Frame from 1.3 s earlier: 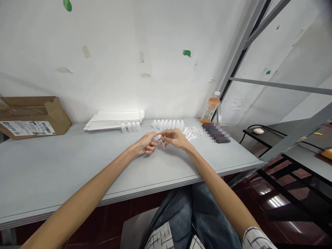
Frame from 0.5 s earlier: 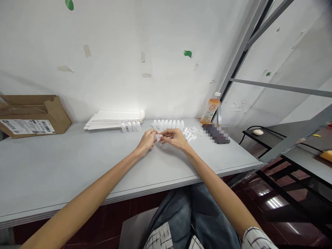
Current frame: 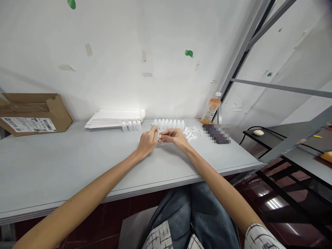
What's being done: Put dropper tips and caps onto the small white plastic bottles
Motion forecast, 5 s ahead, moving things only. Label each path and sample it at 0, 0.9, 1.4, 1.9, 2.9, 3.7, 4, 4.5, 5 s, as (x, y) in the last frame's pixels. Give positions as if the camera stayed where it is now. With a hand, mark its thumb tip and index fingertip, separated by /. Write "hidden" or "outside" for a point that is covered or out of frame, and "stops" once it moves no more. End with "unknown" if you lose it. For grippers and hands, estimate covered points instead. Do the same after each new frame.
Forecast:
small white bottle cap: hidden hidden hidden hidden hidden hidden (187, 134) (178, 123) (166, 128)
left hand: (155, 132)/(157, 135) (160, 127)/(159, 132) (165, 130)/(163, 132) (162, 134)/(164, 134) (161, 131)/(162, 125) (161, 132)/(158, 133) (161, 134)/(158, 133) (166, 138)/(160, 135) (168, 137)/(163, 135)
right hand: (161, 137)/(160, 135) (163, 132)/(163, 130) (166, 130)/(163, 131) (166, 132)/(165, 131) (171, 125)/(168, 123) (189, 130)/(189, 133) (187, 133)/(188, 136) (178, 122)/(178, 125) (166, 125)/(166, 129)

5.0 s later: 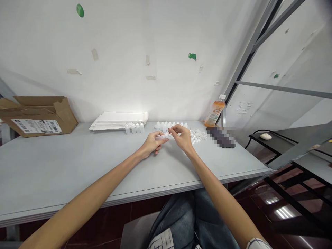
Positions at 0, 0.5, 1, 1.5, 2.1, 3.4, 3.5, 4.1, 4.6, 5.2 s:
small white bottle cap: (169, 131) (169, 134) (165, 138) stops
left hand: (171, 140)/(165, 138) (170, 136)/(168, 142) (163, 129)/(164, 142) (164, 130)/(163, 143) (164, 130)/(162, 142) (165, 131)/(161, 143) stops
right hand: (169, 128)/(169, 132) (169, 132)/(168, 133) (168, 138)/(166, 137) (165, 136)/(168, 143) (166, 135)/(166, 138) (164, 137)/(167, 142) (164, 138)/(167, 143) stops

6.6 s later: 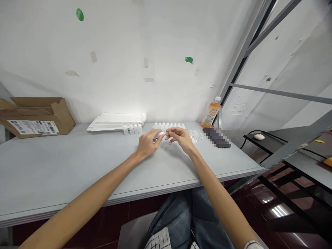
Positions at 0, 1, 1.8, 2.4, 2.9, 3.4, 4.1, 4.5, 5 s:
small white plastic bottle: (159, 136) (160, 136) (160, 138) (160, 136) (160, 137) (164, 135) (159, 129) (145, 128) (143, 128)
small white bottle cap: (163, 133) (163, 134) (163, 136) (164, 135) (164, 136) (167, 134) (159, 124) (146, 123) (143, 124)
left hand: (163, 135)/(162, 134) (163, 135)/(163, 134) (163, 137)/(163, 136) (163, 136)/(163, 135) (163, 137)/(164, 136) (162, 138)/(166, 134) (143, 117)/(143, 120) (127, 110)/(128, 117) (130, 110)/(131, 118)
right hand: (168, 132)/(167, 132) (168, 132)/(167, 132) (167, 135)/(165, 135) (167, 135)/(165, 132) (166, 134)/(166, 136) (168, 132)/(168, 133) (160, 123)/(159, 124) (148, 121)/(146, 123) (146, 122)/(144, 123)

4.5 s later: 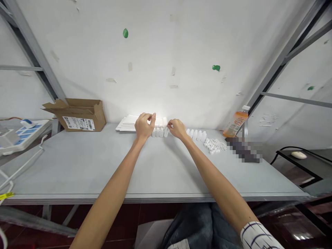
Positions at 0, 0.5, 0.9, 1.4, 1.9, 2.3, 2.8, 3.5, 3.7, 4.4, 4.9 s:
small white plastic bottle: hidden hidden hidden hidden (185, 133) (184, 134) (182, 141) (179, 143) (179, 145) (180, 147) (182, 148)
left hand: (155, 114)/(154, 120) (157, 114)/(156, 121) (159, 115)/(158, 122) (170, 125)/(170, 130) (171, 126)/(170, 131) (171, 126)/(170, 131) (184, 143)/(182, 141) (181, 146)/(180, 143) (182, 145)/(181, 145) (183, 148)/(182, 147) (184, 149)/(184, 147)
right hand: (170, 126)/(167, 127) (168, 126)/(165, 127) (168, 124)/(165, 125) (185, 127)/(182, 126) (185, 132)/(183, 130) (183, 132)/(184, 132) (184, 138)/(185, 139) (221, 141)/(220, 141) (217, 144)/(216, 144) (218, 145)/(217, 145) (220, 142)/(218, 140)

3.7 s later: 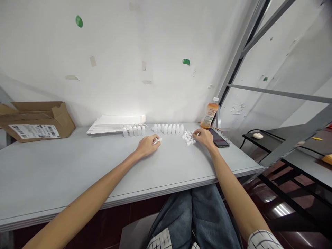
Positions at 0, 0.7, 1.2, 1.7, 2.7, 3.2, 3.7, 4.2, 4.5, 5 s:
small white plastic bottle: (157, 141) (159, 143) (160, 144) (161, 143) (161, 144) (162, 144) (163, 145) (163, 144) stops
translucent dropper tip: hidden hidden (197, 131) (196, 129) (168, 141) (166, 143) (166, 143) (167, 143) (167, 144) (167, 141)
left hand: (159, 141)/(159, 141) (160, 143)/(161, 142) (162, 144)/(163, 142) (163, 145)/(164, 142) (166, 146)/(164, 143) (166, 146)/(166, 144) (164, 146)/(166, 143) stops
right hand: (194, 135)/(194, 135) (195, 136)/(195, 136) (197, 133)/(195, 132) (197, 127)/(195, 128) (167, 141)/(168, 142) (166, 144)/(166, 143) (166, 145)/(166, 143) (167, 145)/(166, 143) (166, 145)/(167, 144) (166, 143)/(167, 140)

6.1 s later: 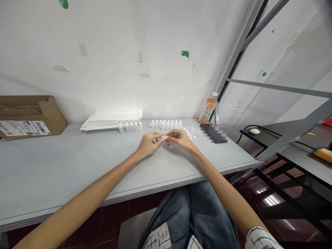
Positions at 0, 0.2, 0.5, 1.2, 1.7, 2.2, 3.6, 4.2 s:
small white plastic bottle: (161, 138) (161, 139) (161, 138) (161, 137) (163, 138) (163, 140) (155, 137) (154, 136)
left hand: (165, 139)/(166, 135) (164, 139)/(166, 136) (160, 138)/(166, 138) (166, 137)/(167, 133) (165, 139)/(167, 137) (163, 139)/(168, 139) (162, 134)/(156, 140) (160, 137)/(156, 139)
right hand: (166, 139)/(166, 137) (166, 139)/(167, 137) (167, 139)/(167, 137) (168, 137)/(168, 134) (167, 138)/(166, 138) (167, 139)/(168, 138) (188, 136)/(187, 137) (185, 142)/(183, 142)

